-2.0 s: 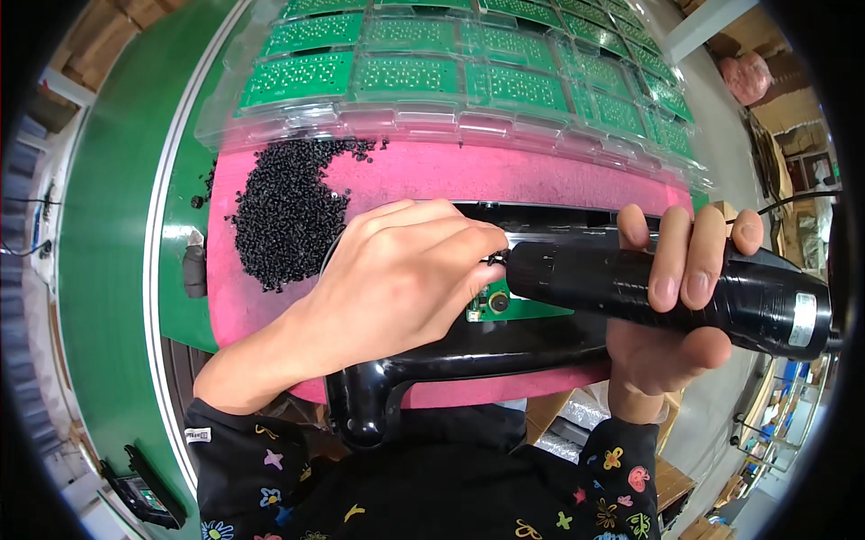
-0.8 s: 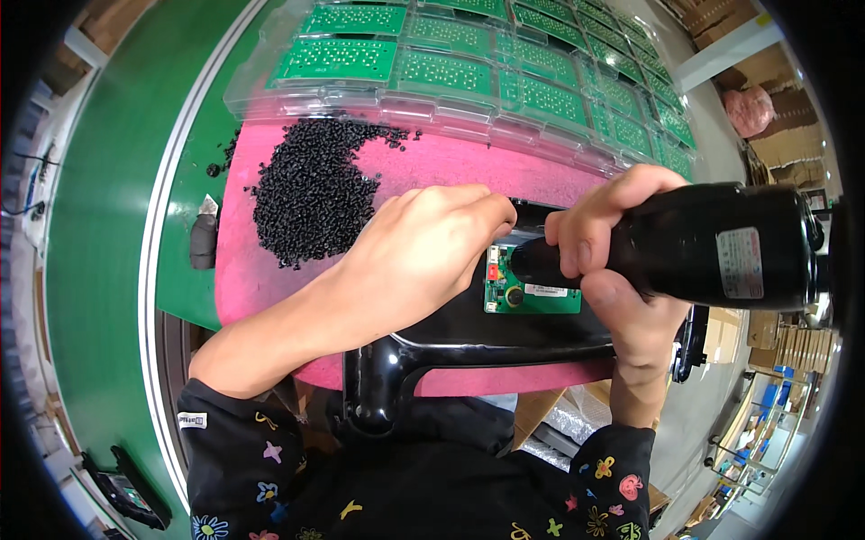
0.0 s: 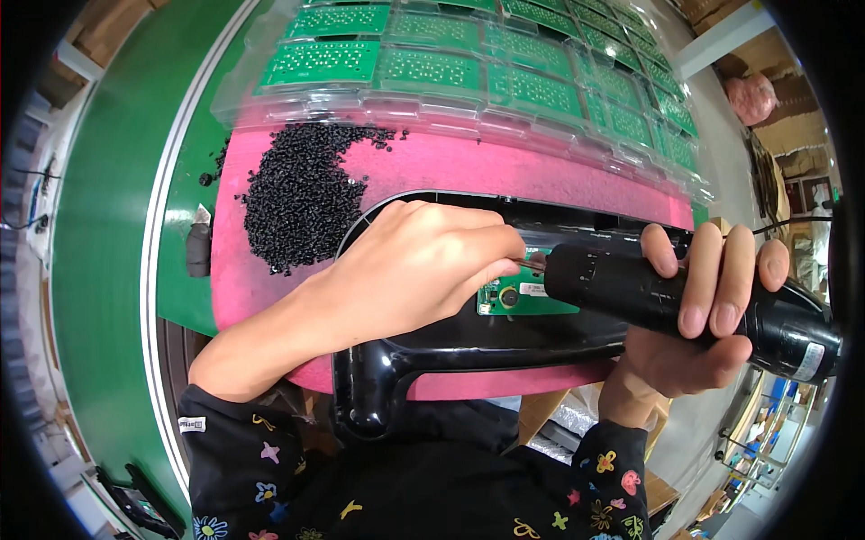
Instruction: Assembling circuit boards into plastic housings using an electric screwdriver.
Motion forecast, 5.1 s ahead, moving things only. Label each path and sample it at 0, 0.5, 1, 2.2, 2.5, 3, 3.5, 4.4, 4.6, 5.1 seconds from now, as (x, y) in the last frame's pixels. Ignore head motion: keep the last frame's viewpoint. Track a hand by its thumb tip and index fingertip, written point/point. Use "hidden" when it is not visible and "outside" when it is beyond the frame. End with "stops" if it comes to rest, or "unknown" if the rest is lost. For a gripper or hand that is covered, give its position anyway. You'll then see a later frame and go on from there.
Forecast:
black electric screwdriver: (683, 300) (678, 321) (656, 344) (687, 319) (682, 327) (686, 342) (691, 341) (706, 310) (708, 295) (709, 229)
left hand: (503, 271)/(502, 253) (511, 278)/(514, 260) (497, 251)/(501, 243) (506, 300)/(497, 277) (508, 305)/(506, 275) (508, 312)/(509, 292) (507, 311)/(518, 284) (489, 276)/(497, 267) (486, 244)/(491, 235) (456, 223)/(447, 196)
right hand: (737, 372)/(770, 274) (729, 384)/(759, 294) (589, 401)/(650, 315) (750, 364)/(764, 307) (761, 382)/(776, 310) (763, 389)/(781, 316) (768, 394)/(785, 316) (706, 393)/(695, 314) (706, 387)/(685, 312) (759, 209)/(730, 183)

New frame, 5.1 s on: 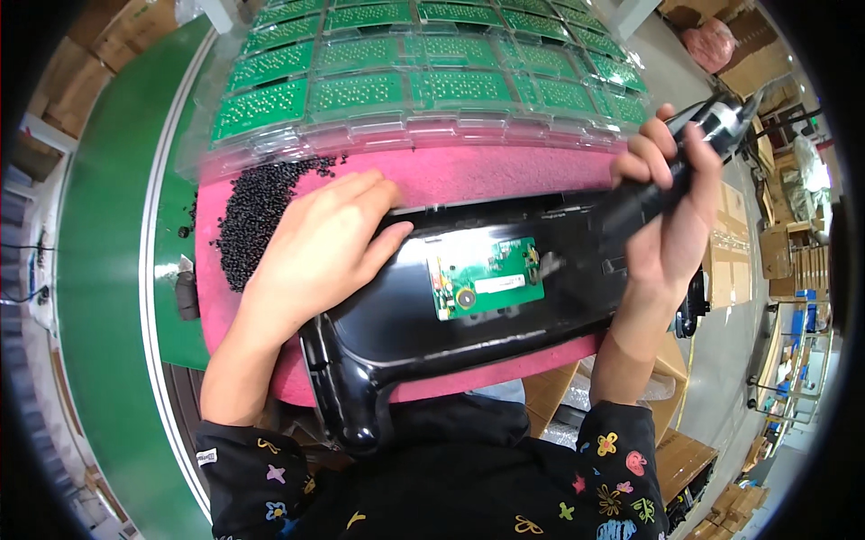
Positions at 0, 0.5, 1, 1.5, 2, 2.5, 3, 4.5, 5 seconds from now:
black electric screwdriver: (665, 175) (608, 154) stops
black plastic housing: (484, 285) (485, 289) (95, 224) (91, 289) (97, 354) (111, 414) stops
black plastic housing: hidden hidden (604, 419) (573, 421) (637, 418) (672, 374) (537, 310) (515, 282) (505, 282)
green circuit board: hidden hidden hidden hidden hidden hidden (665, 87) (627, 82) (624, 90)
left hand: (402, 229)/(389, 207) (365, 251)/(365, 228) (51, 342)/(56, 341) (50, 319)/(55, 300) (142, 293)/(126, 265) (556, 449)/(577, 377) (367, 284)/(351, 263) (428, 223)/(397, 208) (430, 215)/(464, 136)
right hand: (708, 138)/(670, 121) (764, 331)/(794, 301) (723, 343)/(729, 354) (600, 415)/(597, 432) (668, 418)/(663, 421) (696, 443)/(736, 368) (600, 345)/(610, 286) (639, 105)/(650, 58) (655, 92)/(630, 51)

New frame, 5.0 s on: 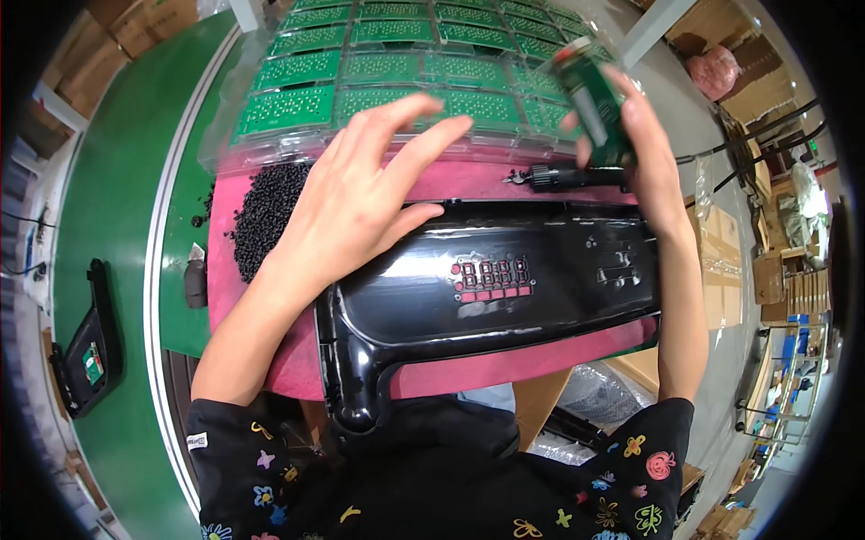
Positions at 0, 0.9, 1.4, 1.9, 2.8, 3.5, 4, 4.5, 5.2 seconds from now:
black electric screwdriver: (581, 177) (581, 177) (581, 177) (581, 177) (581, 177) (596, 165) (587, 120) (583, 191) (564, 191)
green circuit board: (595, 105) (495, 289) (486, 265) (480, 256) (477, 258) stops
left hand: (424, 206)/(453, 136) (433, 315)/(467, 245) (432, 305)/(440, 237) (426, 303)/(431, 236) (427, 305)/(432, 238) (328, 199)/(320, 190) (352, 164)/(334, 171) (424, 230)/(416, 211) (426, 243)/(421, 216)
right hand: (617, 103)/(602, 72) (561, 276)/(554, 256) (533, 309)/(541, 247) (528, 291)/(531, 236) (531, 291)/(534, 237) (635, 159)/(641, 132) (567, 89)/(575, 68) (670, 144)/(642, 129) (614, 152)/(593, 123)

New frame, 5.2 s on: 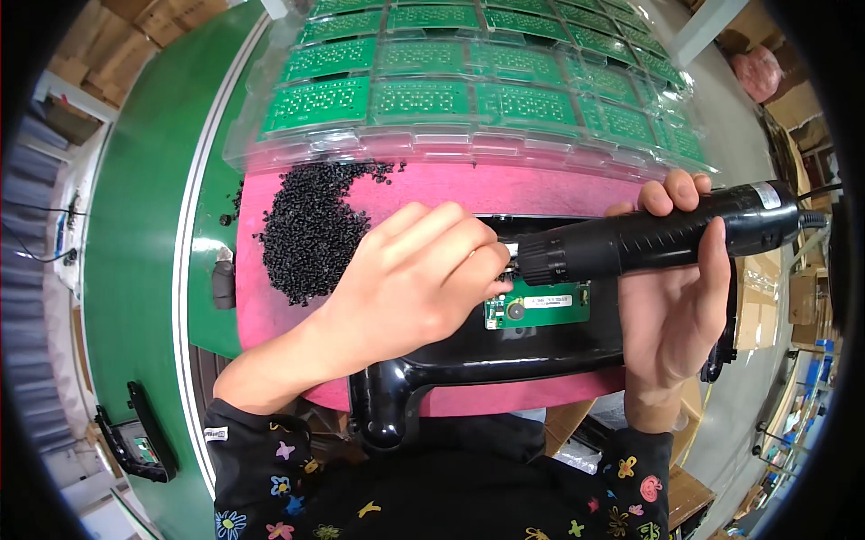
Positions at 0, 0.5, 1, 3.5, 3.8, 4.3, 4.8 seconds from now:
black electric screwdriver: (651, 239) (680, 255) (711, 275) (673, 325) (677, 325) (675, 331) (664, 330)
left hand: (490, 282)/(489, 257) (475, 272)/(475, 268) (498, 324)/(497, 304) (498, 317)/(493, 297) (500, 314)/(501, 297) (501, 317)/(504, 304) (502, 317)/(503, 296)
right hand: (725, 229)/(704, 177) (779, 295)/(720, 133) (773, 298)/(734, 223) (751, 368)/(762, 295) (756, 377)/(765, 304) (754, 381)/(764, 308) (733, 383)/(744, 298)

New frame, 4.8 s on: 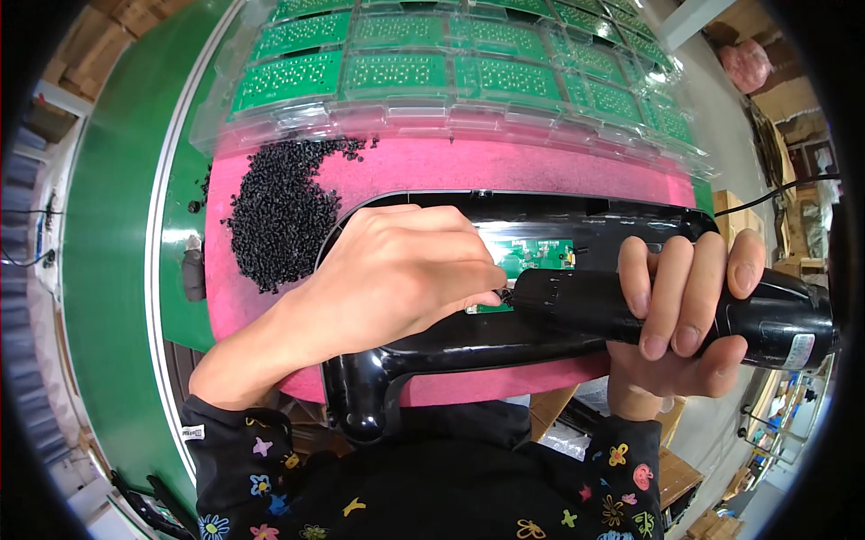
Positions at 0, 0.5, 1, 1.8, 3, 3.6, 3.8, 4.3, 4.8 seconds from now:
black electric screwdriver: (669, 310) (664, 285) (657, 226) (676, 284) (649, 321) (658, 316) (657, 330) (677, 313) (725, 317)
left hand: (484, 300)/(484, 277) (472, 245)/(468, 231) (455, 258)/(449, 242) (481, 280)/(479, 261) (469, 257)/(459, 246) (475, 262)/(459, 249) (475, 276)/(457, 260) (483, 300)/(481, 277) (473, 323)/(504, 238)
right hand: (739, 368)/(747, 279) (664, 338)/(705, 234) (513, 269)/(556, 170) (754, 330)/(742, 259) (474, 445)/(515, 337) (534, 429)/(566, 320) (617, 472)/(628, 344) (776, 403)/(762, 315) (757, 398)/(755, 300)

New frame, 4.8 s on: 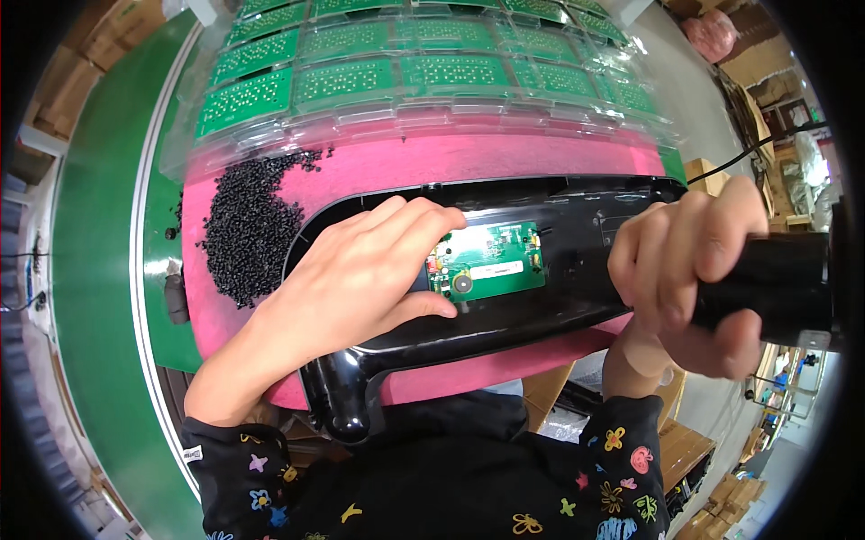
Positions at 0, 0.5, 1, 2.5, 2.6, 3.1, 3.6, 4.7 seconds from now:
black electric screwdriver: (703, 277) (687, 258) (690, 264) (688, 243) (673, 203) (622, 146) stops
black plastic housing: (484, 274) (484, 274) (484, 274) (484, 268) (488, 270) (494, 287) (38, 296) (79, 432)
green circuit board: (487, 262) (487, 262) (487, 262) (486, 263) (489, 265) (456, 296) (44, 304) (85, 430)
black plastic housing: hidden hidden hidden hidden hidden hidden (590, 402) (614, 385)
right hand: (742, 352)/(723, 248) (694, 300)/(674, 216) (682, 340)/(669, 241) (733, 299)/(667, 222) (749, 184)/(708, 154) (763, 316)/(777, 307) (595, 350)/(609, 356) (602, 398)/(615, 390)

